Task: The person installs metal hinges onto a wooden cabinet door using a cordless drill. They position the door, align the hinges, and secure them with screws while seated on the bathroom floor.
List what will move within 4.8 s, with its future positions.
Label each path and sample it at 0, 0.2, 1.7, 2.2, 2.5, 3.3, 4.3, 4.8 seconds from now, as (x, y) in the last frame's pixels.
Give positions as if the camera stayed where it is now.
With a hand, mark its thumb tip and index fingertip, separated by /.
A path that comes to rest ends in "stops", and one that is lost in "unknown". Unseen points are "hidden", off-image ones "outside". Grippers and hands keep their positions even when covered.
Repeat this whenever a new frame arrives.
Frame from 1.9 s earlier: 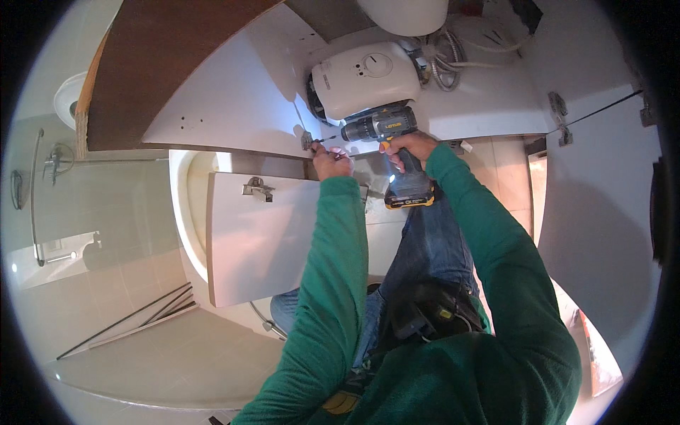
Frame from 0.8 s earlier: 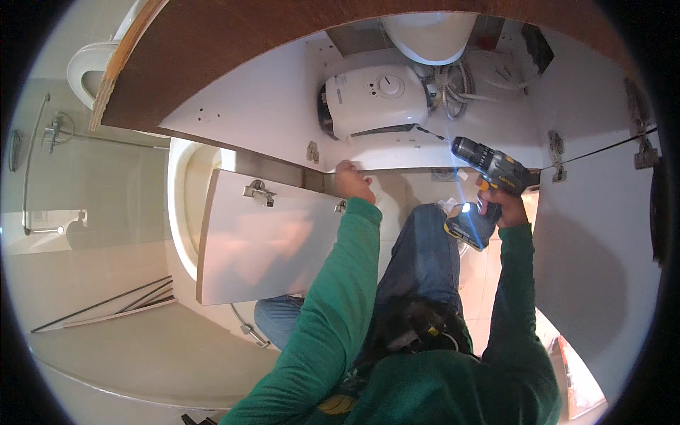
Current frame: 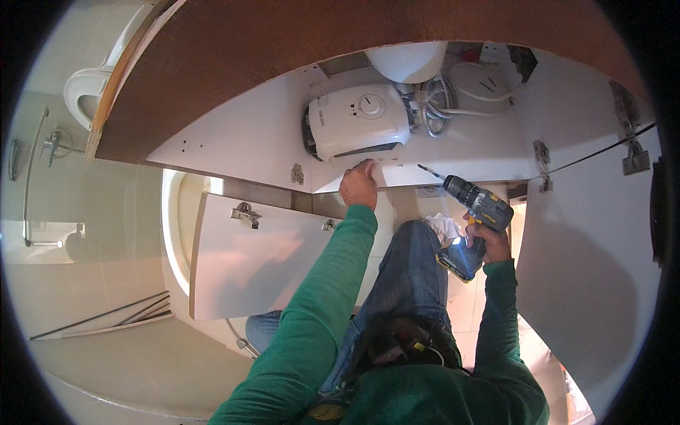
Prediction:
grey and yellow cordless drill: (480, 220) (480, 222) (380, 203) (371, 205) (371, 206) (372, 199) (375, 184) (375, 184)
left hand: (370, 171)/(369, 162) (368, 174)/(366, 160) (333, 203)/(324, 200) (321, 183)/(310, 186) (323, 182)/(311, 186) (318, 178)/(314, 185) (309, 186)/(314, 181) (300, 175)/(302, 170)
right hand: (471, 230)/(469, 218) (472, 231)/(469, 219) (371, 206)/(366, 200) (368, 206)/(358, 201) (369, 208)/(358, 202) (371, 200)/(362, 200) (375, 191)/(370, 189) (374, 191)/(368, 188)

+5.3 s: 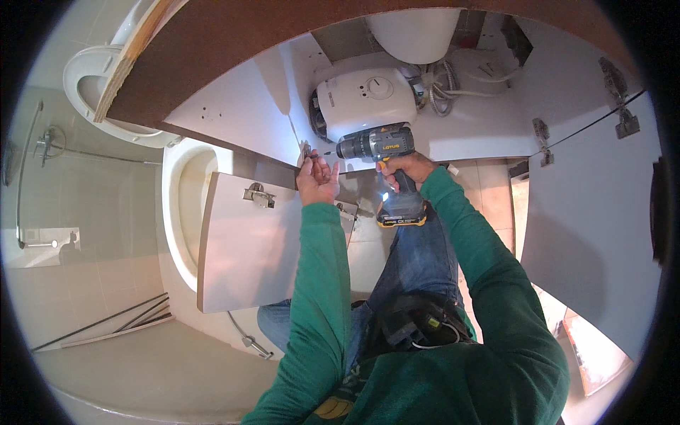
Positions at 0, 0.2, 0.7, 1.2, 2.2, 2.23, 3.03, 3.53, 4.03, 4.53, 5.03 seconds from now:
grey and yellow cordless drill: (391, 160) (391, 161) (517, 152) (511, 108) stops
metal hinge mounting plate: (305, 151) (305, 151) (307, 152) (309, 153) (314, 154) (316, 154) (418, 155) (375, 215) (365, 215) (353, 209) (351, 216)
left hand: (305, 158)/(308, 154) (306, 159)/(308, 154) (309, 157)/(312, 154) (314, 156)/(316, 153) (320, 166)/(322, 164) (321, 166)/(323, 165) (375, 165)/(370, 161) (371, 256)/(372, 253) (361, 228)/(359, 224) (359, 211)/(358, 211) (359, 213)/(359, 210)
right hand: (384, 168)/(378, 168) (385, 170)/(379, 169) (498, 159)/(505, 147) (496, 104)/(506, 97) (309, 157)/(315, 149) (310, 157)/(317, 150) (431, 156)/(429, 151) (387, 211)/(385, 204) (381, 207)/(379, 206) (369, 206)/(369, 204) (365, 210)/(364, 209)

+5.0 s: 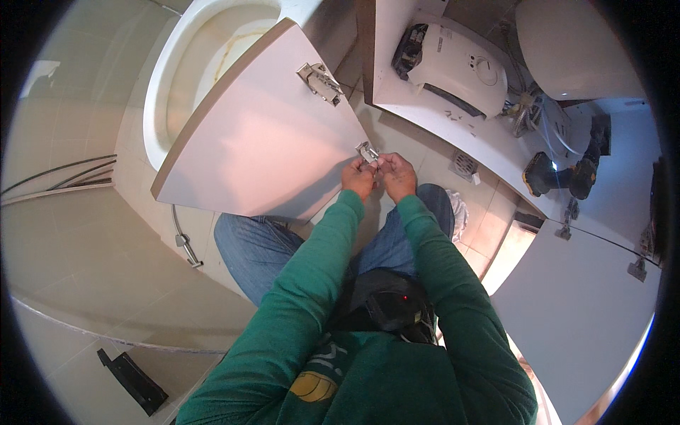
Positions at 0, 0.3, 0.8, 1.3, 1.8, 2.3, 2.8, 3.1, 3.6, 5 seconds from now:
white and brown cabinet door: (266, 133) (266, 133) (266, 133) (266, 133) (266, 133) (266, 133) (266, 133) (266, 133) (272, 136) (246, 163)
metal hinge mounting plate: (375, 161) (375, 162) (375, 164) (378, 165) (377, 165) (377, 164) (377, 164) (377, 164) (377, 164) (446, 228)
metal hinge mounting plate: (327, 88) (327, 88) (327, 88) (327, 88) (327, 88) (327, 88) (327, 88) (327, 88) (327, 88) (397, 194)
left hand: (376, 162)/(374, 158) (375, 163)/(377, 160) (370, 153)/(371, 161) (376, 151)/(362, 160) (381, 153)/(365, 159) (358, 195)/(347, 204) (333, 204)/(327, 188) (293, 188)/(277, 173) (180, 183)/(169, 187) (177, 265)/(180, 204)
right hand: (381, 163)/(379, 160) (380, 161)/(378, 154) (372, 173)/(376, 153) (375, 172)/(383, 159) (374, 170)/(380, 161) (383, 182)/(389, 178) (383, 209)/(374, 188) unknown

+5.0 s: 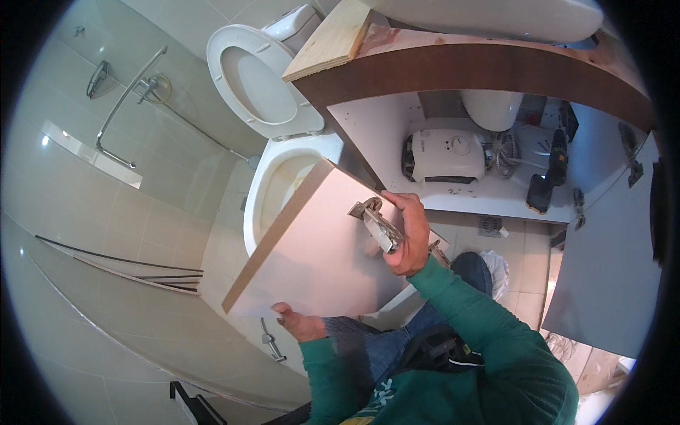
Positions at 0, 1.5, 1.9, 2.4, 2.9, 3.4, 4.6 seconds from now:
white and brown cabinet door: (319, 250) (260, 237) (255, 237) (258, 238) (278, 225) (300, 232) (351, 267)
metal hinge mounting plate: (440, 255) (412, 249) (409, 230) (404, 214) (414, 224) (423, 208) (431, 239)
metal hinge mounting plate: (386, 234) (298, 107) (276, 106) (314, 125) (363, 126) (364, 122) (406, 194)
left hand: (274, 309)/(276, 283) (176, 317)/(187, 283) (175, 311)/(184, 282) (188, 312)/(199, 289) (215, 282)/(224, 274) (242, 287)/(233, 277) (326, 277)/(294, 269)
right hand: (380, 249)/(388, 193) (404, 277)/(404, 224) (409, 238)/(401, 211) (410, 217)/(388, 222) (415, 225)/(394, 228) (425, 211)/(399, 219) (443, 235)/(423, 239)

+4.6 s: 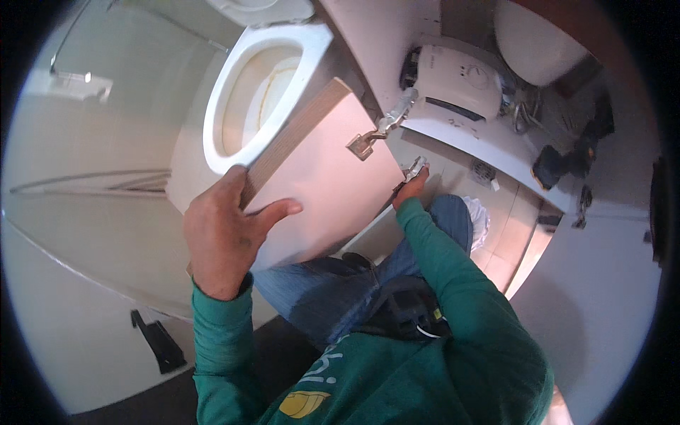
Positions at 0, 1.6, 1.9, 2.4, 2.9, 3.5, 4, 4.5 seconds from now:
white and brown cabinet door: (319, 181) (294, 190) (319, 156) (335, 172) (342, 216) (352, 232) (351, 237) (350, 237)
metal hinge mounting plate: (416, 168) hidden hidden (409, 179) (416, 193) (423, 210) (414, 204) (411, 206)
metal hinge mounting plate: (399, 110) hidden hidden (470, 163) (486, 181) (448, 226) (442, 234) (434, 252)
left hand: (281, 207)/(241, 192) (325, 166)/(315, 165) (340, 160)/(310, 148) (328, 185)/(297, 170) (338, 233)/(303, 219) (324, 257)/(315, 241) (337, 264)/(318, 256) (330, 267)/(317, 252)
right hand: (429, 164)/(406, 161) (419, 262)/(417, 260) (408, 245)/(405, 243) (480, 157)/(472, 156) (495, 187)/(488, 173) (464, 225)/(451, 217) (459, 237)/(444, 230) (447, 250)/(432, 248)

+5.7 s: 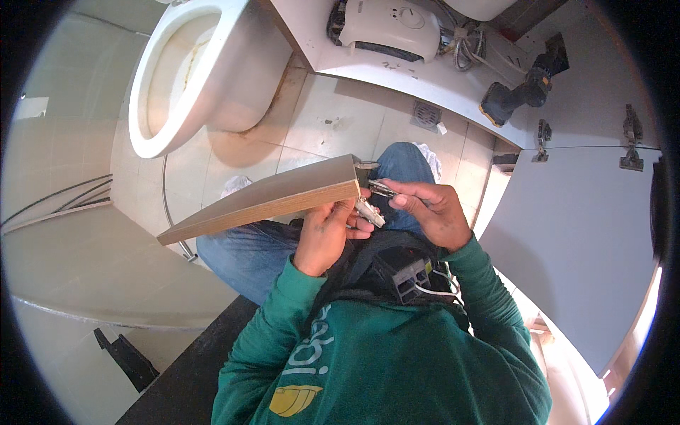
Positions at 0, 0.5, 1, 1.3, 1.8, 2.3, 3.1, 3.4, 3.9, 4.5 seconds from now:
white and brown cabinet door: (271, 197) (261, 194) (255, 182) (253, 172) (253, 163) (255, 163) (263, 154) (262, 152) (265, 153) (261, 161)
metal hinge mounting plate: (381, 189) (369, 191) (364, 180) (367, 176) (365, 169) (369, 160) (372, 149) (368, 147) (366, 147) (356, 150)
left hand: (349, 191)/(363, 192) (346, 171)/(363, 178) (342, 162)/(363, 173) (339, 153)/(362, 164) (341, 146)/(360, 158) (338, 145)/(357, 159) (342, 140)/(361, 150) (335, 139)/(360, 153) (333, 139)/(360, 145) (327, 143)/(355, 153)
right hand: (399, 199)/(387, 186) (387, 206)/(375, 189) (383, 192)/(371, 177) (384, 190)/(372, 174) (380, 184)/(370, 166) (383, 173)/(376, 158) (385, 168)/(378, 150) (376, 167)/(371, 147) (356, 183)/(373, 149) (369, 156)/(365, 151)

